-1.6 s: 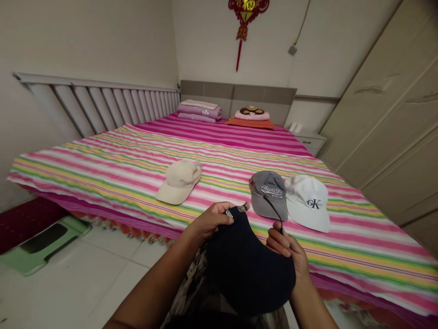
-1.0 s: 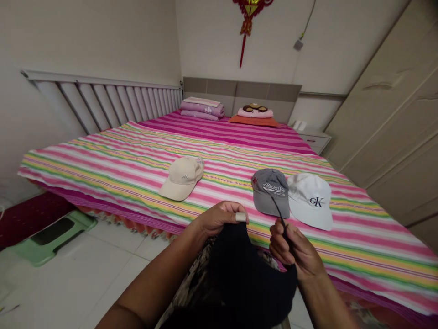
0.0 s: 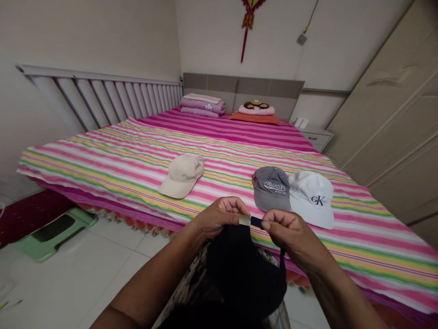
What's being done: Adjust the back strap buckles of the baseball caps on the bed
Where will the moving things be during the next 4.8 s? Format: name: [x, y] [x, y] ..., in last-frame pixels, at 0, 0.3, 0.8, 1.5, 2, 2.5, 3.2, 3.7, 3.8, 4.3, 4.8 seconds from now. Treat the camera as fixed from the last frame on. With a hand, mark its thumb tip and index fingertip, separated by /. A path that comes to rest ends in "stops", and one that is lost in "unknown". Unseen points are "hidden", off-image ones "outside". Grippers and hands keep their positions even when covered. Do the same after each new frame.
navy baseball cap: [245, 275] [243, 273] [242, 273] [244, 270] [244, 270] [240, 270] [236, 270] stops
left hand: [249, 221]/[247, 215] [248, 220]/[247, 215] [249, 219]/[250, 217] [251, 223]/[248, 218] [254, 230]/[252, 219] [250, 230]/[248, 218] [248, 233]/[247, 220] [245, 230]/[243, 218] [243, 228]/[241, 217] [246, 234]/[243, 221] [245, 233]/[242, 220]
right hand: [260, 220]/[267, 230] [257, 222]/[264, 232] [259, 223]/[256, 228] [257, 221]/[258, 228] [258, 221]/[259, 228] [255, 220]/[258, 228] [254, 223]/[256, 229] [255, 221]/[251, 225] [253, 224]/[251, 228] [251, 226]/[253, 234] [250, 225]/[255, 224]

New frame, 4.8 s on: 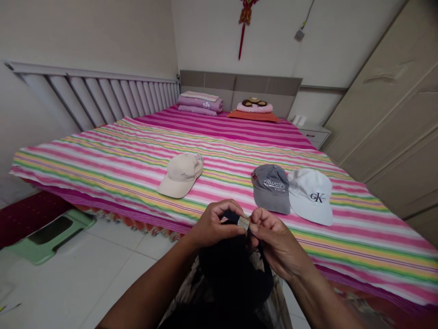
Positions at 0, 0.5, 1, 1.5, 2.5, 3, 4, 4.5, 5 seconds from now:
navy baseball cap: [235, 268] [236, 271] [247, 281] [254, 280] [261, 265] [261, 273] [260, 286] [253, 283] [254, 291]
left hand: [246, 232]/[243, 219] [245, 232]/[241, 217] [245, 214]/[242, 218] [248, 219]/[240, 222] [246, 212]/[243, 212] [246, 217]/[239, 217] [256, 231]/[251, 238] [247, 230]/[244, 232] [253, 239]/[248, 240]
right hand: [252, 224]/[257, 223] [252, 227]/[262, 226] [247, 228]/[246, 224] [253, 228]/[254, 230] [250, 217]/[256, 219] [253, 216]/[257, 223] [252, 236]/[253, 229] [269, 241]/[270, 250] [260, 242]/[263, 255]

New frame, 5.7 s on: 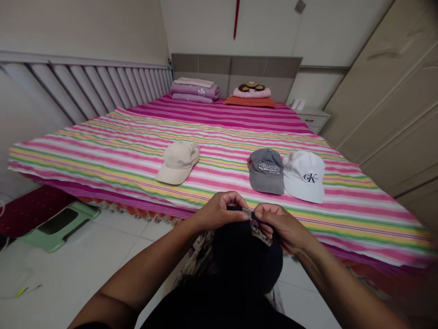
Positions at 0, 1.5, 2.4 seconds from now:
left hand: [251, 218]/[245, 210] [245, 219]/[242, 221] [239, 208]/[238, 215]
right hand: [254, 211]/[259, 221] [248, 218]/[247, 214] [263, 209]/[255, 218]

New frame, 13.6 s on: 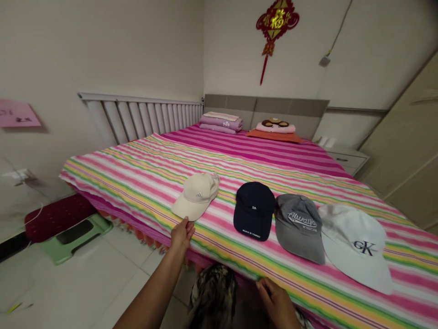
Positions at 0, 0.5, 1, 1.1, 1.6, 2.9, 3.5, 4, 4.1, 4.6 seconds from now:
beige baseball cap: [196, 196] [195, 194] [202, 168] [212, 176] [253, 255] outside outside outside outside outside
left hand: [188, 217]/[187, 220] [184, 207]/[179, 212] [194, 201]/[190, 194] [205, 219]/[201, 204] [225, 271]/[236, 263] [235, 266]/[247, 258] [258, 279]/[259, 270] [257, 287]/[267, 274] [259, 288]/[269, 274] [261, 297]/[261, 275]
right hand: [257, 281]/[262, 296] [258, 295]/[263, 311] [253, 281]/[259, 298] [256, 267]/[253, 271] [291, 246]/[288, 238] outside/[331, 317] outside [345, 323]/[333, 317] [337, 316]/[328, 310] [308, 286]/[309, 297]

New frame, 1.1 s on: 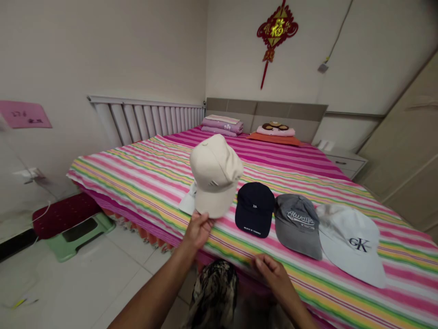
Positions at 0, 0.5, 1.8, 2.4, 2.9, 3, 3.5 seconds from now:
beige baseball cap: [216, 175] [254, 248] [274, 309] [266, 325] outside outside outside
left hand: [209, 214]/[205, 201] [228, 263]/[239, 256] [238, 253]/[248, 247] [259, 263]/[260, 257] [258, 269]/[267, 261] [260, 270]/[269, 260] [261, 279]/[262, 262]
right hand: [257, 259]/[254, 263] [288, 236]/[286, 230] [339, 311]/[323, 298] [337, 321]/[324, 325] [333, 295]/[324, 293] [326, 290]/[320, 287] [303, 267]/[304, 278]

